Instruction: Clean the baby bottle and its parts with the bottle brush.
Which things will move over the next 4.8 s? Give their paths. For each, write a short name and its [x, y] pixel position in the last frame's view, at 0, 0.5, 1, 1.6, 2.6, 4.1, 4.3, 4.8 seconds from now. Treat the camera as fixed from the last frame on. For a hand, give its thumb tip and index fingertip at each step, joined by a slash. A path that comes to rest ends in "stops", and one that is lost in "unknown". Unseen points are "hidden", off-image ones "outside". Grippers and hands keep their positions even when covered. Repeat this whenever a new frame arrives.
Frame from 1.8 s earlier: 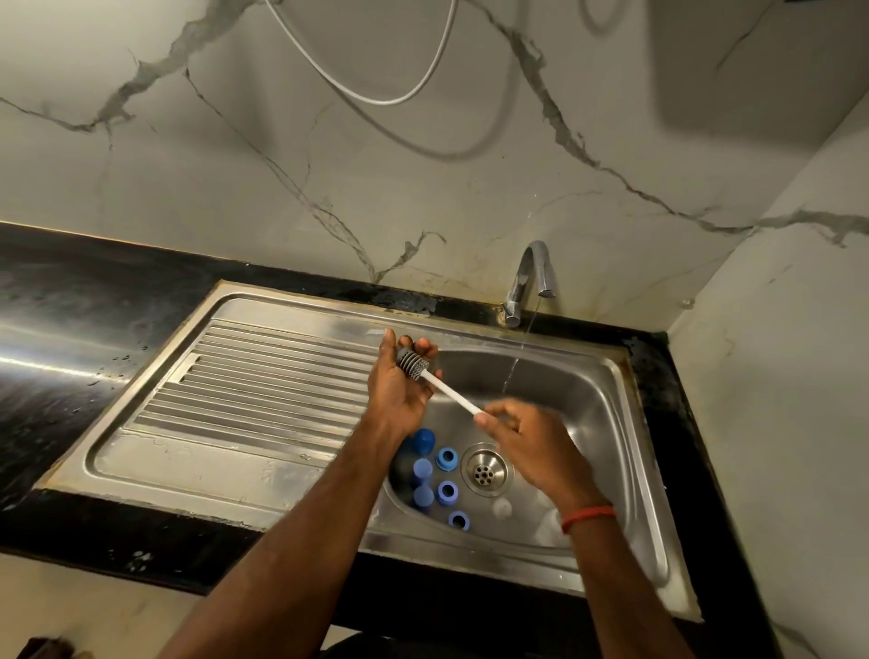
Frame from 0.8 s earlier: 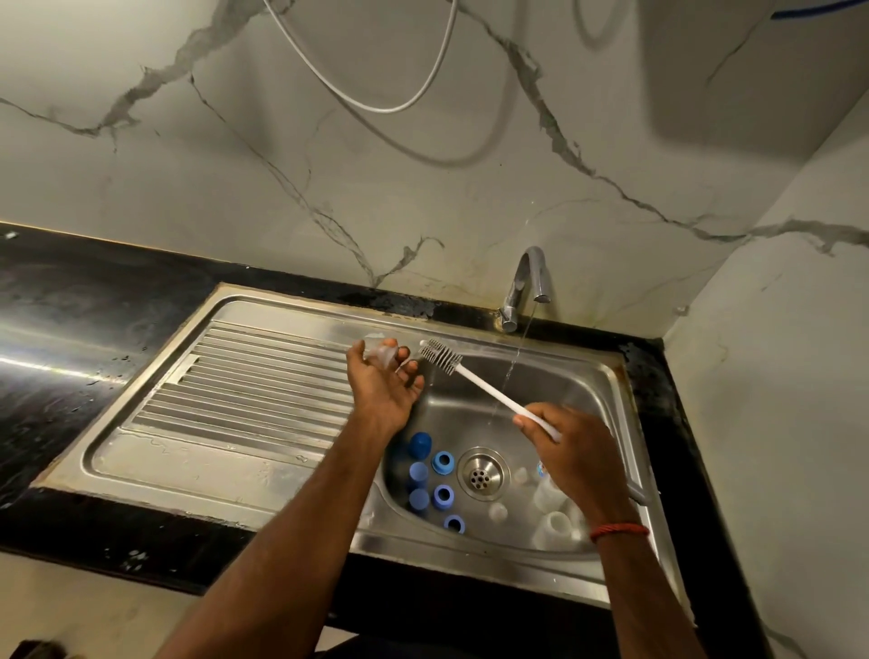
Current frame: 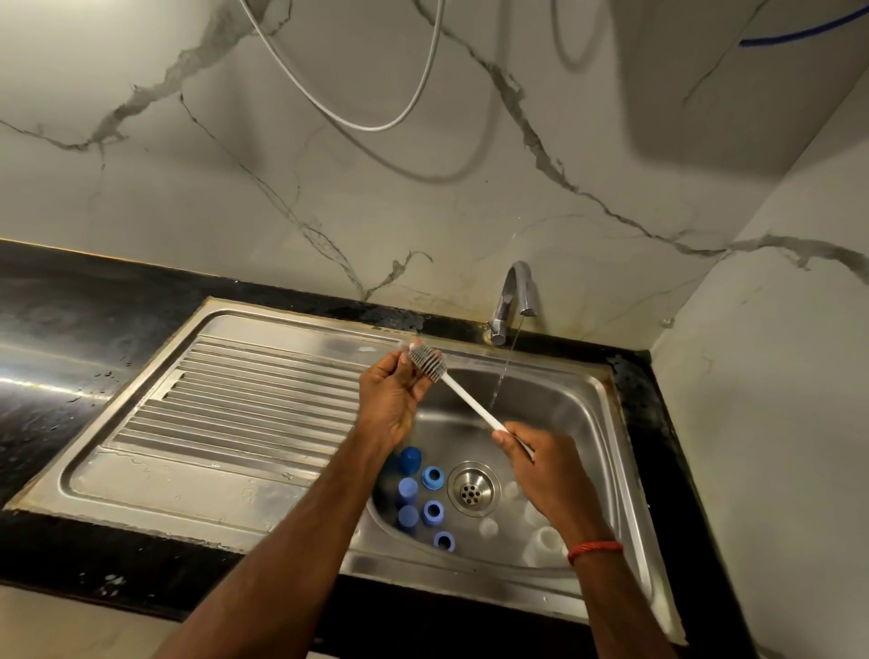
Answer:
white and grey bottle brush: [489, 419] [495, 420] [502, 409] [516, 411] [539, 416] [482, 423] [479, 414] [497, 413]
clear silicone bottle nipple: [411, 352] [419, 352] [435, 351] [427, 359] [433, 359] [410, 355] [409, 350] [404, 349]
left hand: [412, 357]/[420, 346] [421, 357]/[425, 343] [429, 359]/[432, 343] [419, 357]/[430, 354] [423, 354]/[434, 358] [415, 357]/[416, 356] [419, 351]/[424, 350] [411, 350]/[416, 344]
right hand: [498, 431]/[502, 452] [506, 434]/[508, 457] [509, 425]/[506, 442] [524, 423]/[524, 420] [550, 424]/[549, 420] [488, 434]/[489, 450] [483, 422]/[478, 420] [505, 428]/[500, 443]

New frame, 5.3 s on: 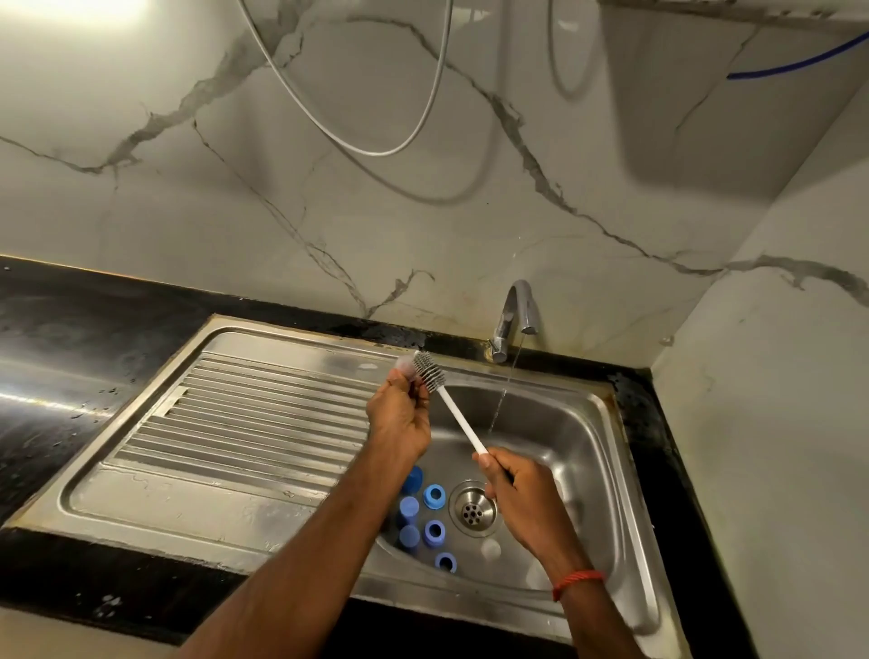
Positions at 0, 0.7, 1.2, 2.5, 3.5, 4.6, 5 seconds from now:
white and grey bottle brush: [477, 443] [491, 428] [495, 431] [525, 439] [519, 427] [532, 441] [492, 440]
clear silicone bottle nipple: [406, 367] [428, 365] [421, 359] [422, 404] [417, 380] [411, 379] [437, 386]
left hand: [418, 365]/[418, 367] [435, 364]/[440, 364] [424, 362]/[433, 359] [426, 391]/[437, 380] [415, 376]/[421, 367] [407, 370]/[409, 362] [430, 390]/[432, 380]
right hand: [482, 456]/[478, 475] [496, 441]/[490, 459] [505, 444]/[498, 461] [545, 449]/[535, 432] [547, 441]/[532, 414] [533, 448]/[536, 435] [492, 451]/[488, 439]

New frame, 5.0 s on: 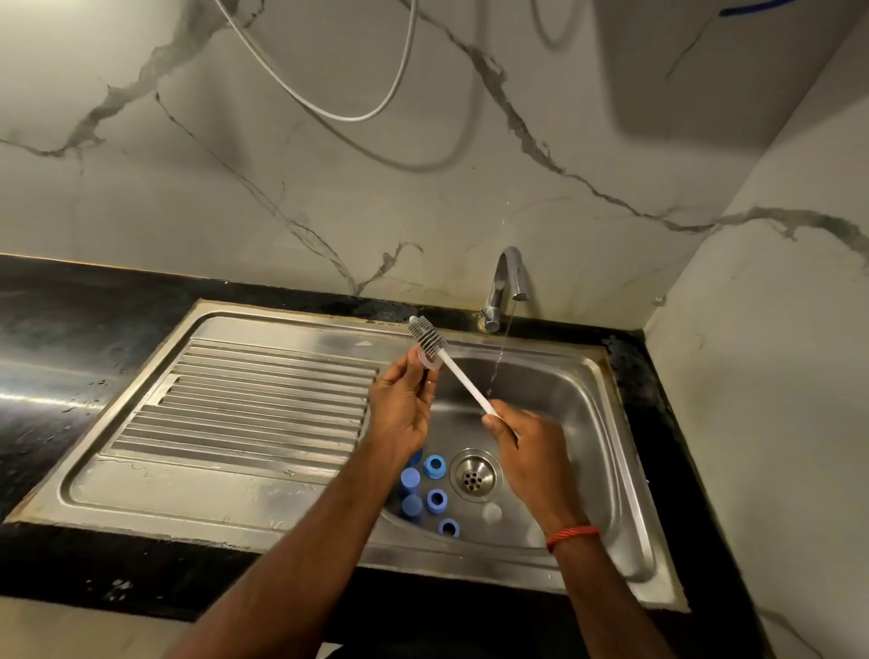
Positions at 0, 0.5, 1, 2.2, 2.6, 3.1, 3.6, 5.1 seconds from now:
white and grey bottle brush: [486, 406] [516, 406] [571, 418] [573, 453] [571, 452] [576, 446] [563, 408] [510, 403]
clear silicone bottle nipple: [428, 357] [436, 344] [489, 420] hidden hidden hidden [499, 538] [499, 538]
periwinkle blue bottle collar ring: [449, 529] [449, 529] [449, 529] [449, 529] [449, 529] [449, 529] [458, 530] [428, 352]
left hand: [421, 361]/[423, 352] [422, 343]/[423, 337] [486, 418]/[482, 411] [498, 539]/[500, 525] [497, 529]/[498, 519] [496, 522]/[498, 513] [451, 533]/[449, 511] [419, 347]/[439, 341]
right hand: [486, 418]/[481, 406] [522, 416]/[519, 429] [581, 438]/[566, 430] [579, 463]/[569, 447] [576, 461]/[569, 444] [580, 453]/[570, 436] [568, 414]/[561, 405] [515, 410]/[502, 402]

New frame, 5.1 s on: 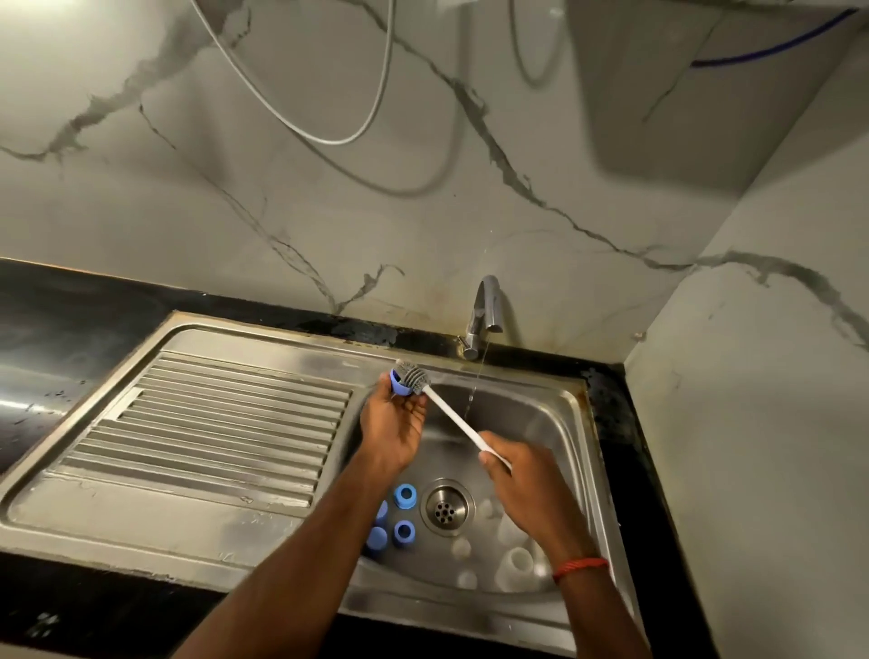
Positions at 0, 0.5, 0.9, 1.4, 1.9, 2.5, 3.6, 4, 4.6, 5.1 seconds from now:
white and grey bottle brush: [479, 442] [475, 422] [478, 442] [464, 461] [471, 449] [458, 433] [460, 440] [453, 443] [450, 446] [449, 423]
periwinkle blue bottle collar ring: [401, 382] [392, 376] [382, 392] [378, 391] [373, 390] [392, 382] [386, 381] [375, 371] [373, 388] [401, 378]
left hand: [392, 376]/[414, 371] [380, 361]/[404, 369] [370, 381]/[396, 393] [365, 378]/[392, 390] [360, 376]/[387, 387] [390, 377]/[394, 368] [368, 368]/[402, 374] [362, 356]/[394, 362] [359, 376]/[386, 376] [386, 371]/[407, 362]
right hand: [483, 449]/[471, 440] [491, 447]/[482, 425] [482, 445]/[474, 432] [464, 469]/[458, 454] [476, 456]/[469, 448] [462, 441]/[455, 411] [470, 457]/[461, 423] [460, 459]/[453, 425] [455, 457]/[448, 427] [457, 442]/[453, 403]

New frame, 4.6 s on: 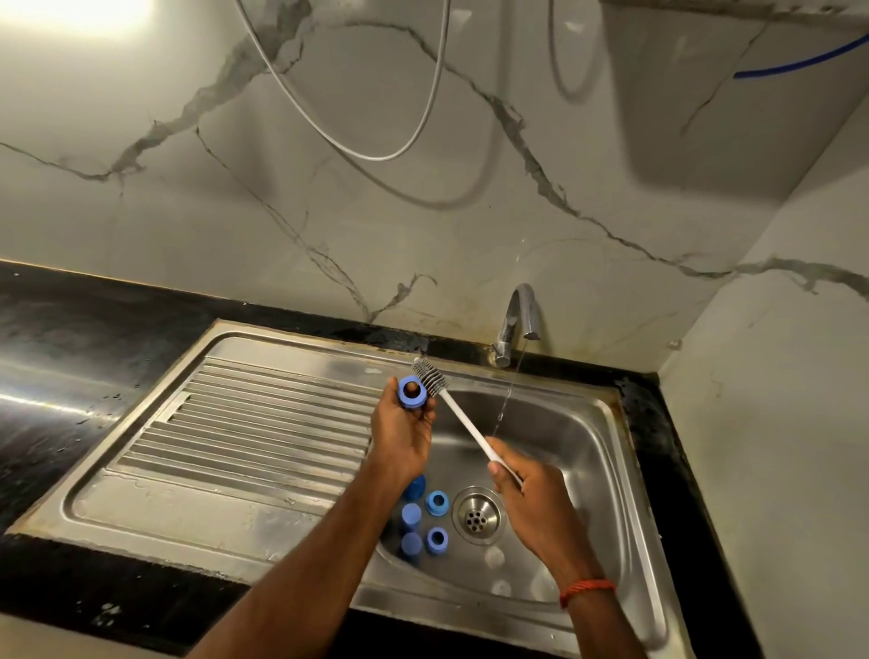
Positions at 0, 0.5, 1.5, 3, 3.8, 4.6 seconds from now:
white and grey bottle brush: [489, 451] [488, 428] [508, 437] [479, 448] [483, 438] [475, 444]
periwinkle blue bottle collar ring: [411, 393] [439, 383] [418, 369] [408, 387] [419, 379] [425, 390]
left hand: [396, 382]/[422, 381] [423, 377]/[443, 368] [412, 362]/[410, 360] [401, 376]/[410, 370] [415, 375]/[428, 371] [407, 373]/[438, 377]
right hand: [494, 462]/[486, 432] [496, 447]/[491, 408] [515, 457]/[506, 425] [489, 467]/[480, 429] [484, 451]/[478, 417] [478, 456]/[473, 423]

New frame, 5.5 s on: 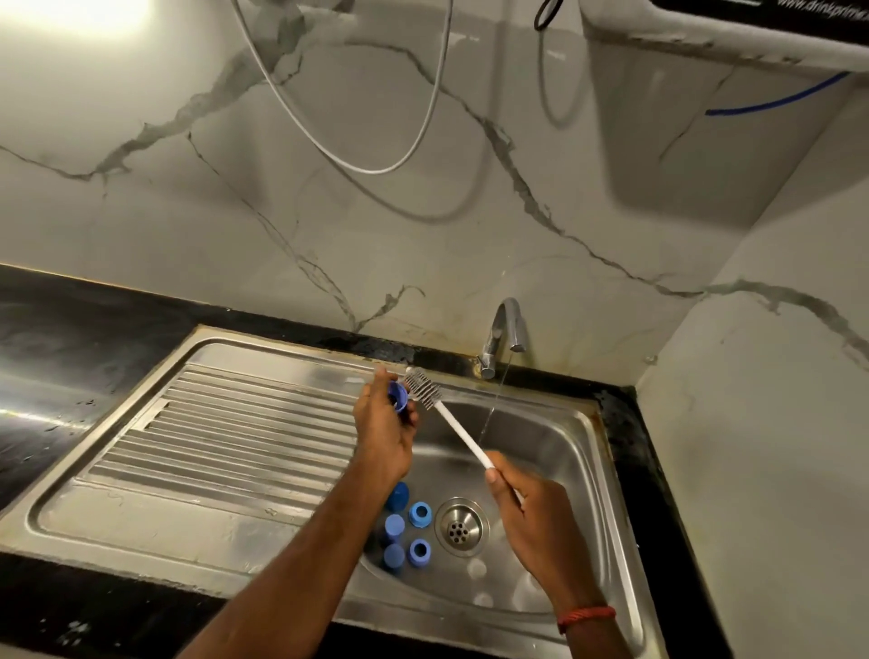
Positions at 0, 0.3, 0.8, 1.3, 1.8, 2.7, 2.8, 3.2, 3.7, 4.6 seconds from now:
white and grey bottle brush: [482, 458] [490, 459] [492, 456] [485, 473] [514, 446] [476, 474] [471, 460] [474, 458] [482, 475] [455, 475]
periwinkle blue bottle collar ring: [396, 397] [412, 400] [421, 393] [411, 397] [410, 402] [392, 398] [405, 410] [407, 403] [384, 398] [387, 398]
left hand: [386, 371]/[403, 380] [409, 383]/[429, 383] [417, 372]/[431, 374] [400, 376]/[421, 380] [398, 385]/[416, 386] [371, 368]/[406, 388] [380, 370]/[416, 395] [388, 368]/[416, 391] [386, 379]/[395, 385] [382, 360]/[390, 393]
right hand: [489, 471]/[480, 447] [496, 467]/[486, 444] [501, 461]/[491, 443] [493, 481]/[483, 465] [520, 462]/[509, 450] [483, 485]/[472, 466] [480, 475]/[471, 451] [481, 471]/[475, 445] [489, 487]/[476, 476] [457, 490]/[449, 483]

